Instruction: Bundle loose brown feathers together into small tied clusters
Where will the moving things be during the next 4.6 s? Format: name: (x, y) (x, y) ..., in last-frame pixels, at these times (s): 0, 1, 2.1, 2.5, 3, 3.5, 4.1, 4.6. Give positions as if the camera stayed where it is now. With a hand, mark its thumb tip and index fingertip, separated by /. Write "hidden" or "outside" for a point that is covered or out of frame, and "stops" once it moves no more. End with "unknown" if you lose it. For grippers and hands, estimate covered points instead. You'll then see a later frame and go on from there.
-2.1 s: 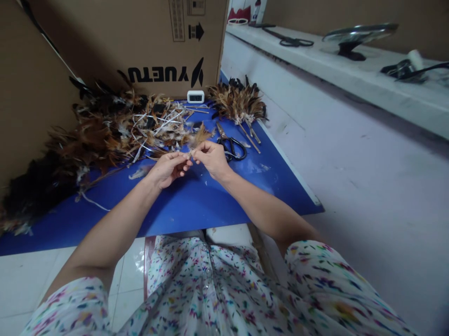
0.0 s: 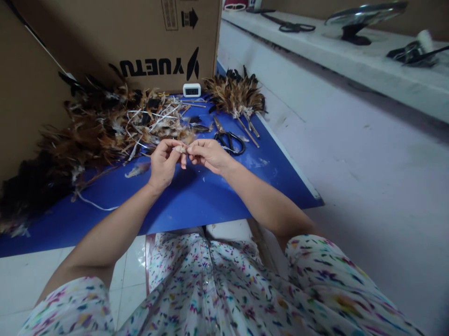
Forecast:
small brown feather cluster: (185, 141) (187, 150) (187, 152) (189, 154) (191, 152) (190, 155) (187, 160) (187, 159)
left hand: (184, 147)/(181, 147) (189, 151)/(185, 151) (191, 153)/(182, 146) (193, 158)/(183, 146) (194, 158)/(184, 148) (194, 158)/(185, 148) (191, 162)/(185, 146) (189, 160)/(183, 147)
right hand: (183, 151)/(191, 152) (187, 148)/(192, 150) (186, 155)/(188, 155) (186, 154)/(190, 154) (190, 154)/(194, 147) (186, 157)/(195, 146) stops

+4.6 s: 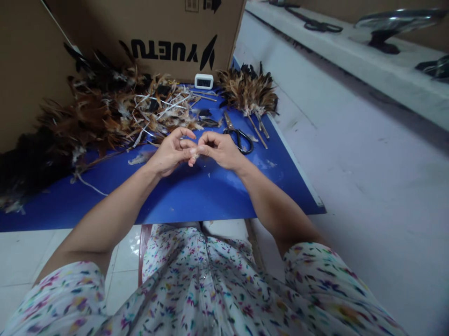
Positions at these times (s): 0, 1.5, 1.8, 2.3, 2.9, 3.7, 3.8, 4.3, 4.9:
small brown feather cluster: (197, 151) (198, 150) (197, 151) (194, 149) (197, 154) (198, 159) stops
left hand: (200, 152)/(193, 138) (203, 147)/(193, 146) (203, 146)/(191, 145) (198, 148)/(187, 143) (202, 150)/(186, 140) (200, 144)/(183, 138) stops
right hand: (195, 150)/(201, 151) (197, 139)/(202, 146) (197, 145)/(201, 149) (198, 144)/(195, 144) (199, 149)/(197, 145) (196, 145)/(197, 146) (195, 144)/(197, 146) (195, 143)/(195, 147) (196, 143)/(198, 149)

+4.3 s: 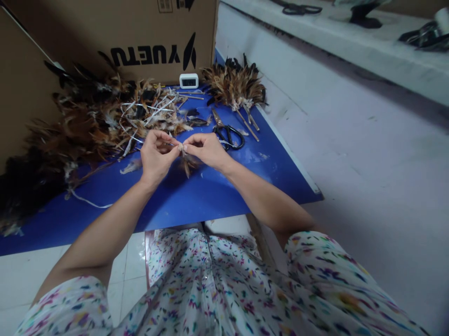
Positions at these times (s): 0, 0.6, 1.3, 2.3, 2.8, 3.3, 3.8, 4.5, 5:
small brown feather cluster: (187, 161) (189, 162) (187, 163) (186, 150) (195, 161) (192, 157) (168, 118) (17, 185) hidden
left hand: (187, 146)/(167, 140) (188, 146)/(167, 141) (185, 144)/(165, 139) (183, 143)/(162, 136) (181, 146)/(175, 139) (182, 141)/(176, 148) (152, 124)/(149, 127) (13, 186)/outside (46, 189)/(50, 185)
right hand: (182, 146)/(183, 150) (183, 146)/(187, 151) (186, 146)/(189, 149) (191, 144)/(192, 148) (190, 147)/(190, 151) (190, 140)/(191, 144) (196, 133)/(198, 136) (194, 142)/(195, 144) (193, 144)/(195, 146)

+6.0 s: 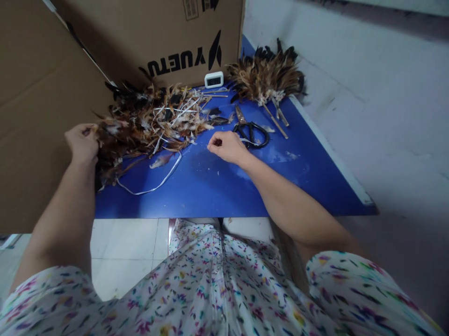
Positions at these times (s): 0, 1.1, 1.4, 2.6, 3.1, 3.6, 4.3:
brown and white feather tuft: (104, 133) (190, 135) (190, 136) (192, 135) (198, 131) (191, 136) (179, 145)
left hand: (98, 131)/(99, 127) (182, 142)/(180, 138) (183, 142)/(178, 140) (181, 140)/(176, 135) (175, 139)/(174, 141) (180, 147)/(180, 140) (189, 141)/(179, 149)
right hand: (210, 147)/(209, 149) (214, 131)/(209, 127) (223, 124)/(219, 121) (207, 143)/(203, 141) (210, 143)/(210, 136) (204, 143)/(203, 144) (195, 153)/(197, 150)

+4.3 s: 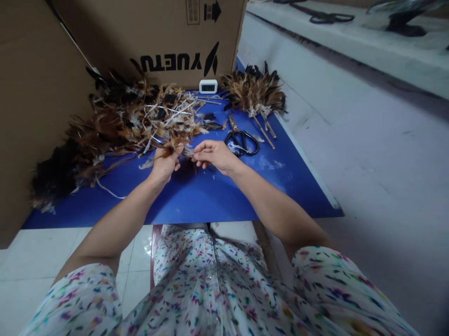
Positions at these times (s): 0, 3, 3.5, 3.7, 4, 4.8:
brown and white feather tuft: (177, 147) (49, 162) hidden hidden hidden hidden
left hand: (189, 143)/(176, 151) (63, 183)/(48, 173) (82, 155)/(83, 150) (126, 155)/(125, 151) (128, 152)/(125, 153) (176, 142)/(178, 139)
right hand: (193, 156)/(196, 153) (200, 156)/(197, 149) (196, 169)/(192, 169) (204, 175)/(198, 179) (207, 178)/(201, 182) (208, 182)/(201, 185)

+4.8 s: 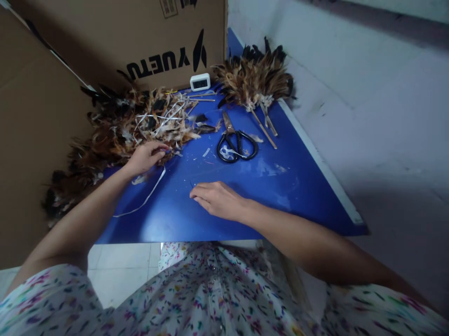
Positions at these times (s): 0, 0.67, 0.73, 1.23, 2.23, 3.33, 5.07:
bunch of loose brown feathers: hidden hidden hidden hidden (195, 140) (183, 150) (197, 155)
left hand: (165, 154)/(168, 149) (165, 146)/(163, 148) (164, 143)/(162, 147) (176, 123)/(175, 123) (193, 137)/(194, 136) (188, 133)/(181, 136) (170, 116)/(174, 126)
right hand: (197, 197)/(190, 200) (199, 197)/(192, 201) (199, 197)/(193, 200) (199, 199)/(195, 201) (201, 197)/(198, 198) (203, 171)/(196, 171) (203, 149)/(205, 145)

